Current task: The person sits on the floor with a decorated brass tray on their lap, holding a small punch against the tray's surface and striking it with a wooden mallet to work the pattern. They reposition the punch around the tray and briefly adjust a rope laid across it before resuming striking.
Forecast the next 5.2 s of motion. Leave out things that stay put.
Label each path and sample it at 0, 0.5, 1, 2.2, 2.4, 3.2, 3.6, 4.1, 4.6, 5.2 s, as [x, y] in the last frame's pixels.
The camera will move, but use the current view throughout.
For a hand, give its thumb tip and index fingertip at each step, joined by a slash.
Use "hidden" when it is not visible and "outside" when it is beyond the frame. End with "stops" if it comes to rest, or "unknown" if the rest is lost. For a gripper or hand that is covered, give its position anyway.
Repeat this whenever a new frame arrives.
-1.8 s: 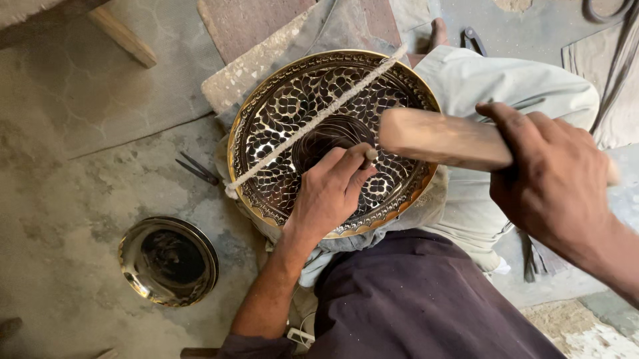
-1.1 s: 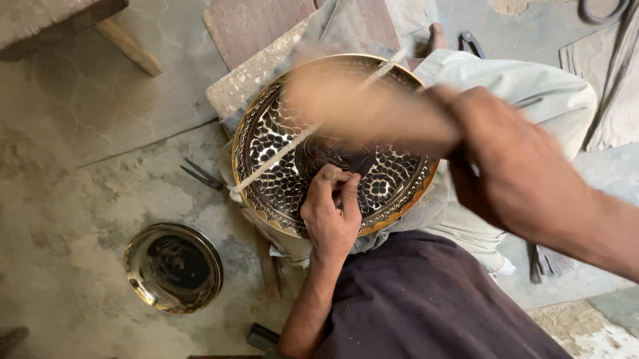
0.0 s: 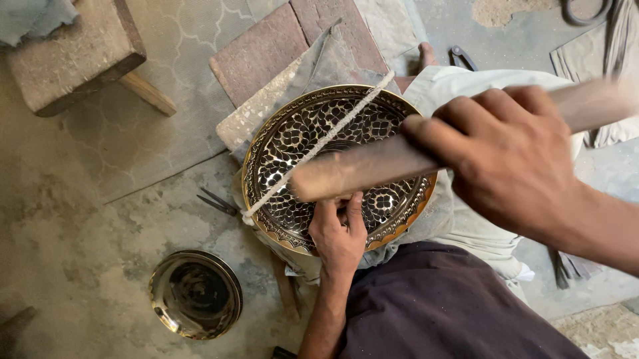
wooden mallet: [449, 142] [431, 154] [467, 169] [402, 172] [431, 155] [398, 158] [436, 152] [441, 150] [443, 149] [404, 123]
left hand: [359, 194]/[347, 186] [359, 196]/[349, 191] [360, 201]/[347, 189] [358, 212]/[349, 211] [359, 211]/[347, 208] [358, 211]/[347, 206] [362, 210]/[350, 203] [363, 210]/[353, 208] stops
right hand: [449, 157]/[419, 122] [444, 165]/[417, 130] [451, 172]/[427, 142] [427, 175]/[394, 137] [449, 159]/[407, 135] [428, 167]/[401, 132] [445, 154]/[403, 133] [445, 153]/[404, 133] [449, 156]/[409, 136] [443, 164]/[415, 133]

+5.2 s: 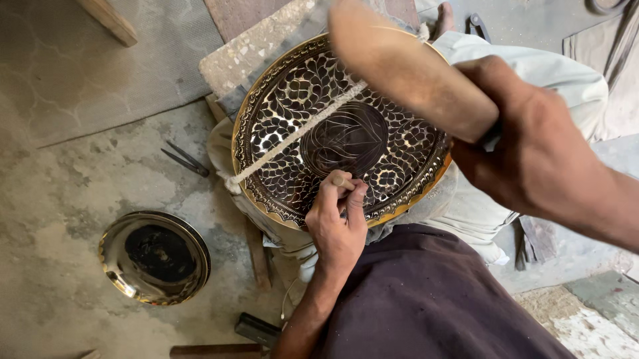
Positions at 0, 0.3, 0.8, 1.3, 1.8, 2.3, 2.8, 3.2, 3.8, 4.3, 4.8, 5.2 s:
wooden mallet: [434, 88] [425, 86] [431, 121] [454, 145] [467, 151] [473, 160] [455, 164] [471, 165] [486, 164] [539, 165] [548, 181] [541, 185]
small engraving punch: [344, 183] [345, 184] [344, 185] [345, 185] hidden hidden hidden hidden [341, 190] [237, 235] [246, 239] [251, 242]
left hand: [363, 185]/[351, 180] [363, 186]/[351, 182] [362, 186]/[350, 181] [360, 187]/[351, 181] [362, 190]/[351, 182] [361, 193]/[351, 188] [358, 196]/[351, 187] [359, 195]/[349, 188] [361, 186]/[348, 184] [257, 229]/[229, 223] [268, 239]/[239, 224] [273, 241]/[246, 225]
right hand: [469, 141]/[446, 101] [448, 139]/[425, 99] [461, 143]/[441, 102] [477, 153]/[460, 121] [474, 166]/[462, 127] [479, 171]/[468, 126] [476, 172]/[467, 129] [491, 164]/[468, 129] [493, 165]/[471, 136] [506, 171]/[526, 168] [507, 190]/[517, 184] [502, 200]/[513, 195]

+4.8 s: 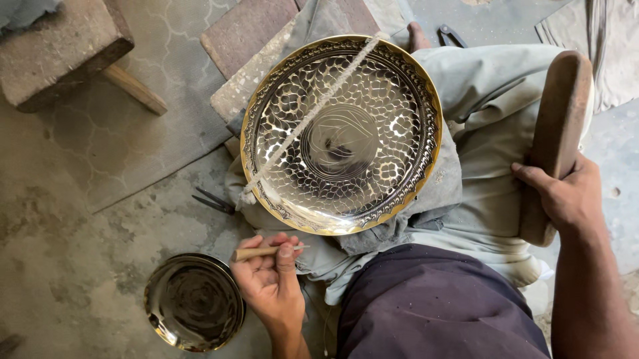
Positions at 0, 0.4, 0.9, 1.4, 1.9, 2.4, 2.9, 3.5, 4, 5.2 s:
wooden mallet: [554, 148] [549, 153] [553, 148] [548, 133] [454, 124] [427, 109] [433, 119] [394, 107] [408, 120] [411, 134]
small engraving punch: [268, 250] [272, 252] [285, 251] [343, 198] [348, 203] [354, 202] [354, 203] [352, 204] [354, 208] [357, 208]
left hand: [287, 247]/[260, 237] [292, 248]/[266, 238] [298, 250]/[281, 241] [360, 201]/[345, 189] [369, 197]/[353, 198] [373, 196]/[361, 197] [363, 196]/[351, 191] [368, 194]/[355, 199] [368, 197]/[350, 195] [370, 200]/[358, 205]
right hand: [516, 165]/[526, 159] [515, 178]/[526, 171] [519, 173]/[527, 172] [515, 160]/[530, 159] [493, 142]/[463, 94] [405, 109]/[359, 89] [450, 125]/[394, 110] [393, 118]/[330, 106] [413, 127]/[352, 124] [438, 133]/[374, 121]

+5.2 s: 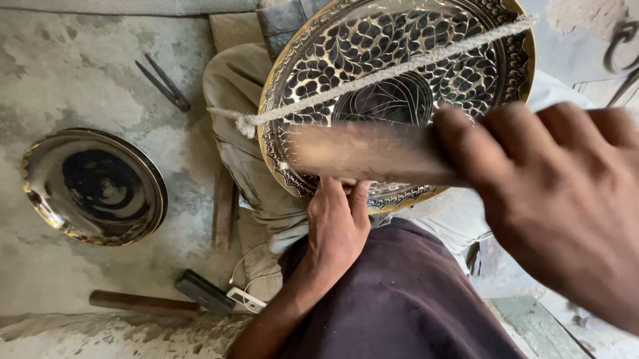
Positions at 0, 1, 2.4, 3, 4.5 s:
wooden mallet: [474, 155] [484, 167] [492, 146] [494, 165] [488, 131]
left hand: [365, 182]/[348, 178] [361, 188]/[349, 185] [365, 182]/[348, 180] [363, 181]/[345, 183] [362, 178]/[343, 161]
right hand: [499, 168]/[446, 117] [501, 176]/[463, 126] [477, 144]/[440, 94] [491, 174]/[452, 121] [491, 141]/[457, 84]

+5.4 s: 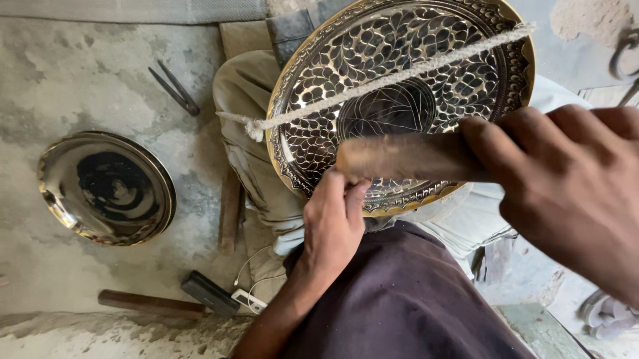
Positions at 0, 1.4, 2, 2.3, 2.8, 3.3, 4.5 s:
wooden mallet: [499, 155] [478, 135] [480, 131] [466, 138] [468, 141] [460, 148] [491, 160]
small engraving punch: [352, 179] [341, 177] [340, 178] hidden hidden hidden [338, 180]
left hand: [367, 178]/[352, 177] [356, 179]/[340, 173] [356, 178]/[339, 174] [354, 181]/[338, 167] [353, 183]/[337, 166] [353, 182]/[338, 168] [350, 183]/[336, 164]
right hand: [514, 167]/[477, 125] [484, 140]/[452, 81] [489, 143]/[446, 100] [486, 148]/[458, 91] [488, 148]/[452, 95] [490, 158]/[467, 101] [495, 170]/[467, 122]

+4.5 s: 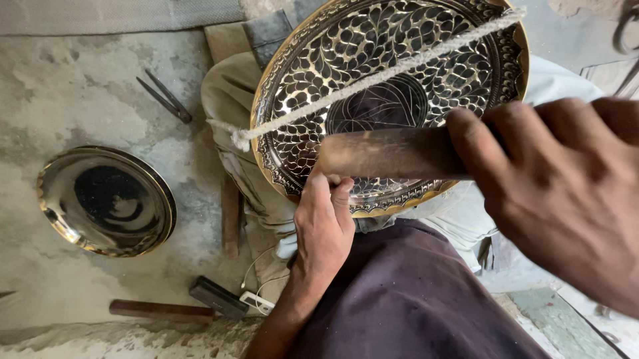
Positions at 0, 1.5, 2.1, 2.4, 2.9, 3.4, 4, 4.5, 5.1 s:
wooden mallet: [489, 153] [478, 163] [584, 136] [550, 198] [542, 203] [537, 199] [522, 198] [515, 158] [539, 153]
small engraving punch: [334, 179] [334, 181] [225, 201] [268, 183] [293, 185] [265, 210] [373, 137] hidden hidden
engraved brass tray: [388, 103] [388, 103] [388, 103] [388, 107] [380, 106] [382, 118] stops
left hand: [347, 182]/[331, 163] [343, 183]/[336, 181] [239, 198]/[220, 187] [284, 182]/[268, 165] [307, 181]/[292, 179] [274, 212]/[260, 196] [389, 151]/[379, 126] [392, 147]/[374, 136] [400, 153]/[385, 138]
right hand: [494, 162]/[462, 114] [483, 174]/[468, 124] [527, 175]/[552, 163] [516, 184]/[521, 183] [515, 192]/[531, 186] [514, 190]/[532, 185] [491, 201]/[519, 191] [524, 183]/[588, 107] [531, 150]/[534, 125]

